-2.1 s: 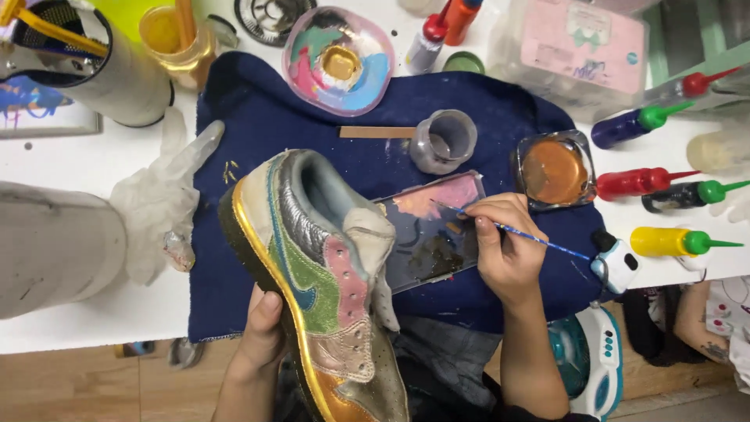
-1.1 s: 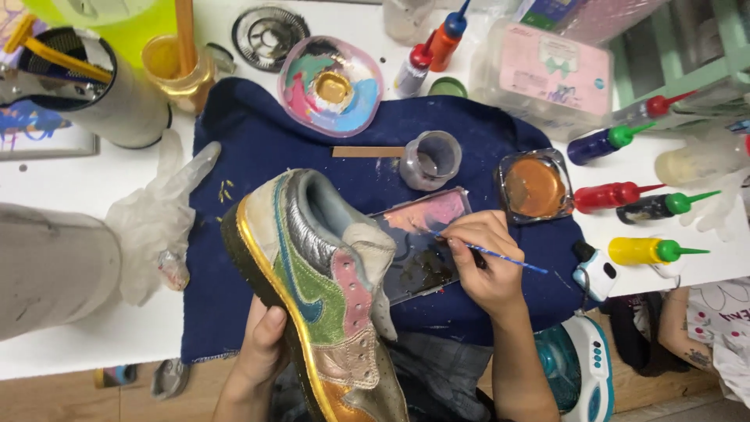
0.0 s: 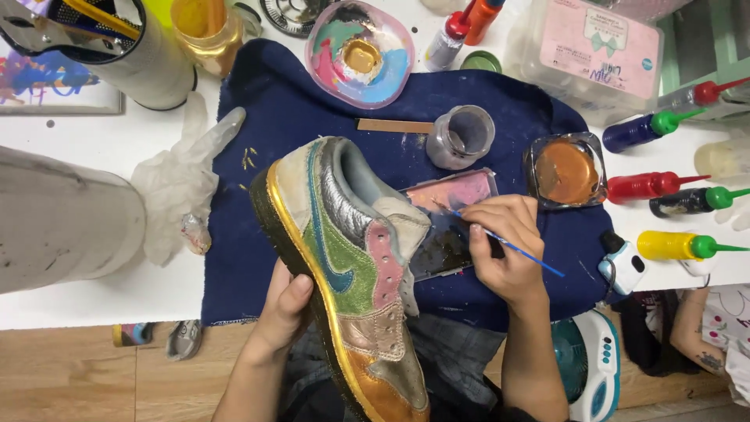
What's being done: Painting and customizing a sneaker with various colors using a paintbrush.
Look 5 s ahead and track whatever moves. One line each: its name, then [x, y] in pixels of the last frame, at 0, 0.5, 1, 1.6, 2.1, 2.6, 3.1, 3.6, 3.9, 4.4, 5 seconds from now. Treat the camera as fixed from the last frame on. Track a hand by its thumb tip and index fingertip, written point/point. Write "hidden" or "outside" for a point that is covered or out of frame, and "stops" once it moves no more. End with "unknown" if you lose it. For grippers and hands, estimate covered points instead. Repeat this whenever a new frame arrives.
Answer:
thin blue paintbrush: [503, 240] [564, 248] [532, 289] [536, 275] [532, 272] [539, 273] [542, 274] [544, 271] [546, 271] [540, 265] [545, 269]
left hand: [308, 277]/[321, 229] [320, 277]/[336, 232] [318, 273]/[335, 224] [315, 275]/[335, 224] [316, 276]/[339, 230] [319, 275]/[340, 232] [318, 273]/[336, 235] [319, 275]/[339, 236] [318, 276]/[340, 236] [319, 275]/[338, 228] [320, 275]/[343, 239]
right hand: [474, 221]/[464, 220] [554, 239]/[549, 234] [508, 293]/[485, 291] [506, 276]/[485, 278] [502, 271]/[480, 277] [512, 272]/[488, 277] [515, 272]/[491, 274] [520, 270]/[496, 272] [524, 269]/[501, 272] [520, 264]/[502, 266] [528, 268]/[505, 274]

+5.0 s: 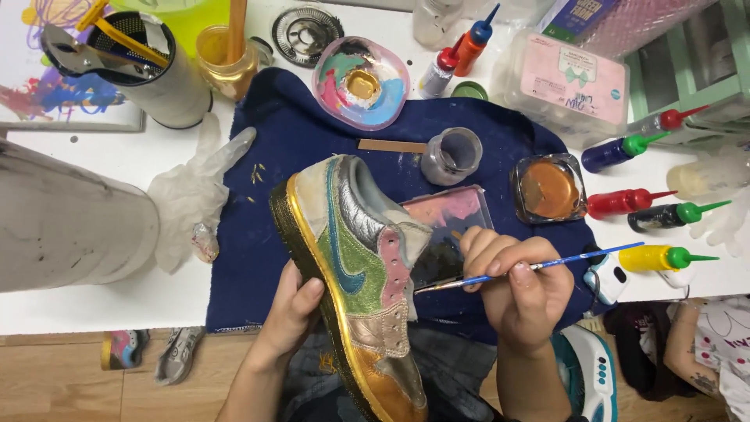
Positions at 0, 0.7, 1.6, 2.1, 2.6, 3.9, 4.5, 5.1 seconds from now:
thin blue paintbrush: [530, 267] [519, 268] [528, 276] [531, 285] [536, 303] [535, 300] [540, 300] [542, 294]
right hand: [514, 266]/[494, 273] [501, 269]/[485, 275] [506, 275]/[488, 280] [503, 284]/[482, 287] [512, 299]/[493, 298] [507, 297]/[487, 295] [513, 293]/[491, 296] [520, 287]/[499, 290]

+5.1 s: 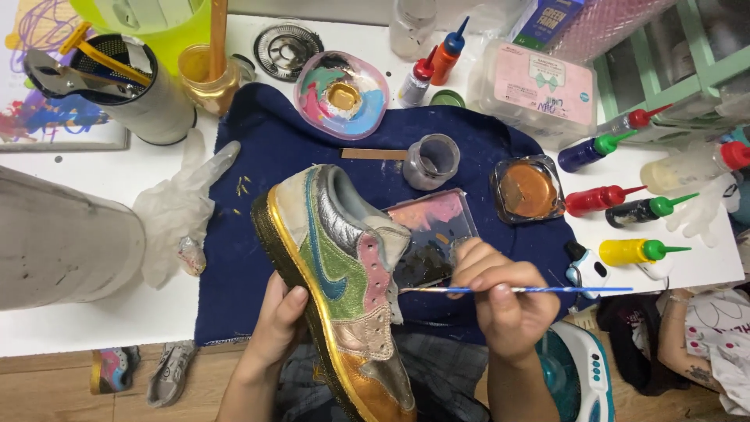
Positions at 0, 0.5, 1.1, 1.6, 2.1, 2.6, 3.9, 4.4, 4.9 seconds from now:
thin blue paintbrush: [516, 290] [558, 265] [551, 252] [528, 235] [526, 239] [523, 240] [479, 253] [533, 268] [510, 287]
right hand: [494, 284]/[476, 288] [548, 257]/[529, 263] [541, 246]/[523, 249] [516, 228]/[501, 231] [513, 232]/[499, 235] [511, 233]/[496, 235] [449, 236]/[443, 233] [519, 265]/[511, 264] [499, 289]/[475, 290]

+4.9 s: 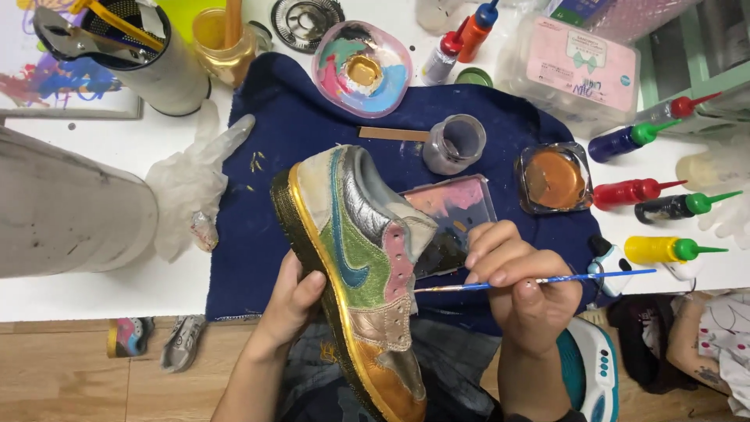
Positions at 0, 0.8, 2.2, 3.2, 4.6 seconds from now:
thin blue paintbrush: [536, 281] [529, 277] [517, 282] [514, 286] [527, 286]
left hand: [325, 272]/[344, 239] [323, 273]/[342, 233] [324, 273]/[338, 224] [323, 276]/[337, 225] [325, 274]/[340, 230]
right hand: [524, 283]/[497, 282] [515, 283]/[489, 281] [496, 289]/[476, 287] [488, 294]/[467, 294] [503, 295]/[472, 295]

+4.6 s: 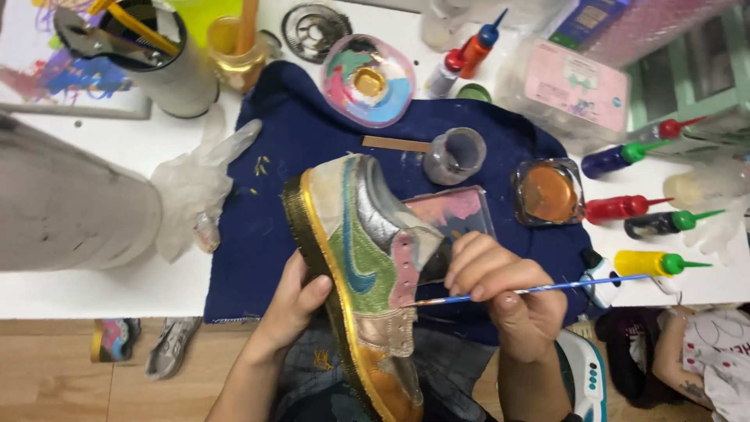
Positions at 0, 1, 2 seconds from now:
thin blue paintbrush: [530, 291] [533, 271] [503, 268]
right hand: [507, 299]/[476, 299] [501, 284]/[487, 280] [456, 278]/[452, 280]

